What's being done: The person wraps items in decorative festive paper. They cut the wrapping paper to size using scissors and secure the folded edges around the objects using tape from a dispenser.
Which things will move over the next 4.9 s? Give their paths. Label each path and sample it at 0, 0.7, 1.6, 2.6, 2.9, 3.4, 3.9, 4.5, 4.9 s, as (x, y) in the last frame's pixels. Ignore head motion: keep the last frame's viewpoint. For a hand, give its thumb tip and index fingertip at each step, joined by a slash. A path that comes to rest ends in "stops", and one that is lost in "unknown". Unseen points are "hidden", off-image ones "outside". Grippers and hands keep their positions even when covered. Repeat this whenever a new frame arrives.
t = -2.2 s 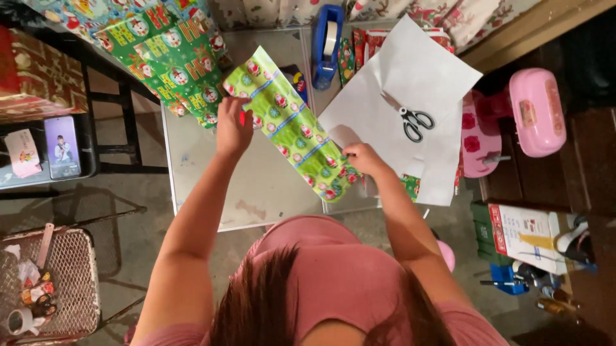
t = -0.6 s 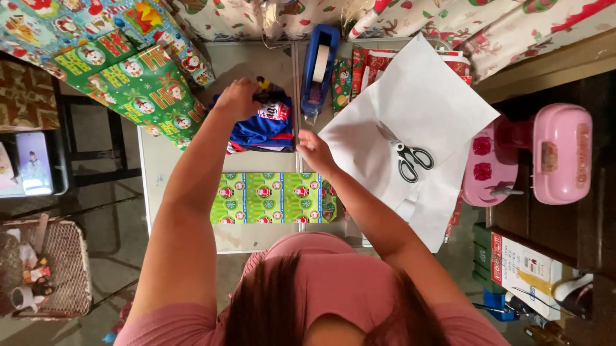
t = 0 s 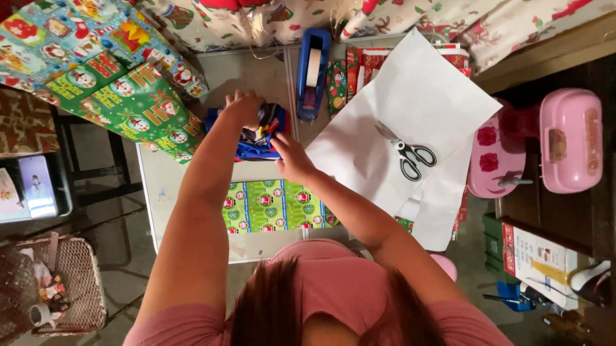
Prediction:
light green Christmas wrapping paper sleeve: (277, 206) (277, 206) (247, 212) (269, 216) (262, 216) (269, 222) (272, 216) (285, 213) (276, 212)
folded blue printed garment: (256, 133) (263, 150) (317, 219) (279, 188) (263, 147) (257, 149) stops
black and white scissors: (406, 152) (406, 152) (406, 152) (406, 152) (406, 152) (400, 156) (398, 150) (335, 261) (268, 285)
left hand: (253, 126)/(265, 102) (252, 159)/(249, 127) (200, 215)/(170, 209) (222, 228)/(211, 201) (219, 240)/(183, 231) (207, 234)/(186, 245) (226, 237)/(195, 243) (225, 233)/(212, 231) (220, 226)/(200, 221)
right hand: (277, 161)/(270, 140) (274, 174)/(274, 157) (303, 225)/(308, 211) (271, 187)/(285, 172) (266, 146)/(277, 139) (399, 174)/(414, 161) (395, 175)/(409, 163) (323, 275)/(326, 268) (258, 295)/(269, 301)

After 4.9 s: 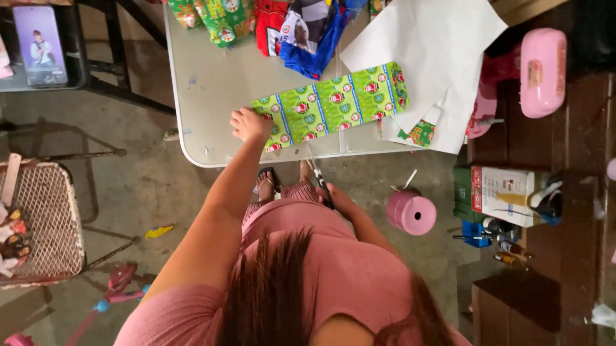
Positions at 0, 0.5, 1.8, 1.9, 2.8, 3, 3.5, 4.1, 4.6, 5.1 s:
light green Christmas wrapping paper sleeve: (329, 106) (328, 107) (336, 113) (337, 113) (336, 114) (334, 116) stops
black and white scissors: (320, 180) (314, 177) (320, 174) (320, 174) (317, 171) (314, 171) (312, 170) (310, 163) (308, 154) (303, 142)
left hand: (269, 122)/(248, 114) (267, 126)/(247, 105) (280, 145)/(281, 125) (280, 146)/(280, 125) (283, 145)/(280, 127) (284, 147)/(279, 127) (280, 145)/(274, 127) (279, 145)/(273, 125) (280, 144)/(275, 123) (274, 142)/(268, 120)
right hand: (313, 187)/(320, 197) (312, 183)/(312, 191) (314, 170)/(311, 184) (315, 169)/(312, 183) (312, 171)/(313, 185) (309, 173)/(310, 185) (303, 167)/(303, 183) (303, 155)/(303, 174) (301, 145)/(300, 166) (296, 138)/(298, 154)

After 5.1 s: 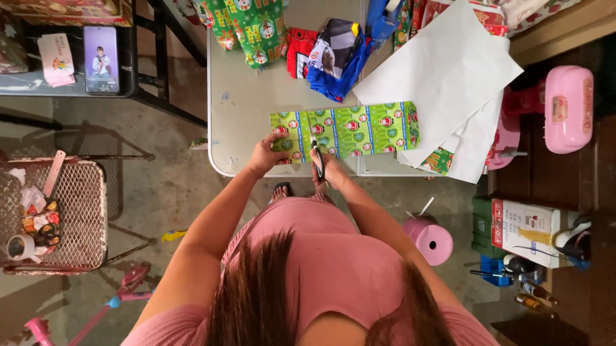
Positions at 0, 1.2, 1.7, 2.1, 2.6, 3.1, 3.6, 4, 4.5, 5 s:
light green Christmas wrapping paper sleeve: (345, 132) (365, 117) (381, 114) (353, 120) (350, 123) (340, 92) (331, 73) (373, 71) (395, 107) (394, 115)
folded blue printed garment: (339, 60) (369, 37) (440, 40) (427, 87) (429, 109) (449, 80) (442, 94) (479, 70) (508, 59) (521, 84)
black and white scissors: (316, 152) (442, 118) stops
left hand: (289, 151)/(285, 131) (332, 61)/(316, 47) (384, 79)/(373, 63) (337, 109)/(297, 105) (329, 132)/(304, 126) (294, 77)/(296, 58) (271, 68)/(277, 52) (350, 67)/(365, 59) (410, 85)/(408, 92) (429, 103)/(426, 110)
right hand: (310, 148)/(310, 164) (400, 113)/(405, 104) (393, 60)/(375, 67) (388, 101)/(388, 90) (394, 115)/(398, 100) (408, 94)/(407, 78) (412, 102)/(412, 91) (431, 86)/(431, 70) (445, 88)/(433, 63) (450, 112)/(433, 96)

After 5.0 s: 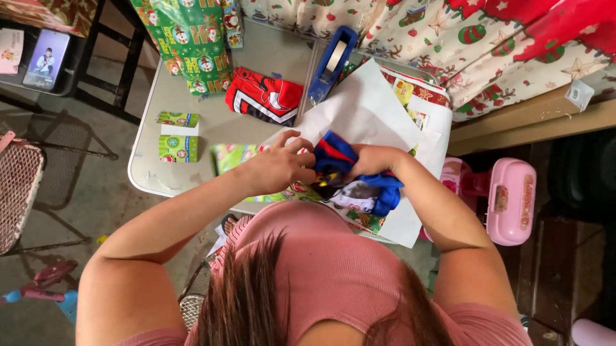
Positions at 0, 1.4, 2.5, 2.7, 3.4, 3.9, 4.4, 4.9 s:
light green Christmas wrapping paper sleeve: (260, 178) (252, 177) (241, 167) (244, 169) (287, 193) (275, 193) (232, 166) (196, 129)
folded blue printed garment: (352, 178) (333, 197) (342, 188) (339, 182) (290, 121) hidden hidden hidden
left hand: (310, 174)/(306, 179) (274, 212)/(285, 155) (302, 184)/(298, 180) (303, 189)/(298, 184) (293, 161)/(304, 159) (276, 194)/(284, 189) (244, 154)/(252, 159) (186, 123)/(184, 124)
right hand: (340, 186)/(334, 167) (308, 184)/(310, 185) (375, 156)/(328, 157) (333, 195)/(343, 174) (298, 134)/(278, 99) (283, 165)/(284, 162) (279, 140)/(272, 142) (246, 116)/(241, 114)

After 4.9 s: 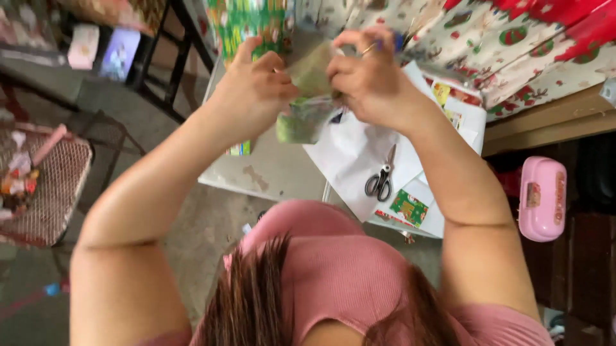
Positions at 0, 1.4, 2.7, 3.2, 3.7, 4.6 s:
light green Christmas wrapping paper sleeve: (308, 101) (292, 132) (268, 114) (290, 137) (287, 149) (286, 146)
left hand: (279, 100)/(280, 101) (288, 153)/(285, 138) (256, 116)/(249, 129) (264, 180)/(278, 173) (272, 198)/(276, 193) (279, 191)/(280, 183)
right hand: (339, 93)/(338, 90) (292, 149)/(300, 143) (291, 115)/(304, 123) (314, 174)/(310, 174) (306, 200)/(305, 199) (306, 187)/(309, 186)

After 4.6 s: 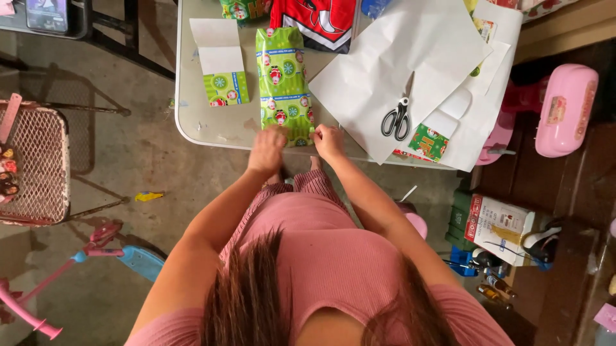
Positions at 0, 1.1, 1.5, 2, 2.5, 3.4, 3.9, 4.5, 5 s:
left hand: (284, 144)/(284, 135) (293, 153)/(306, 135) (294, 151)/(304, 134) (268, 156)/(278, 132) (287, 147)/(287, 140) (293, 145)/(290, 140) (295, 144)/(294, 135) (294, 133)/(296, 126) (288, 148)/(297, 140)
right hand: (312, 134)/(316, 133) (313, 133)/(318, 133) (295, 144)/(293, 129) (303, 164)/(311, 132) (309, 152)/(310, 133) (303, 147)/(301, 139) (301, 148)/(302, 141) (304, 148)/(302, 137) (306, 144)/(302, 140)

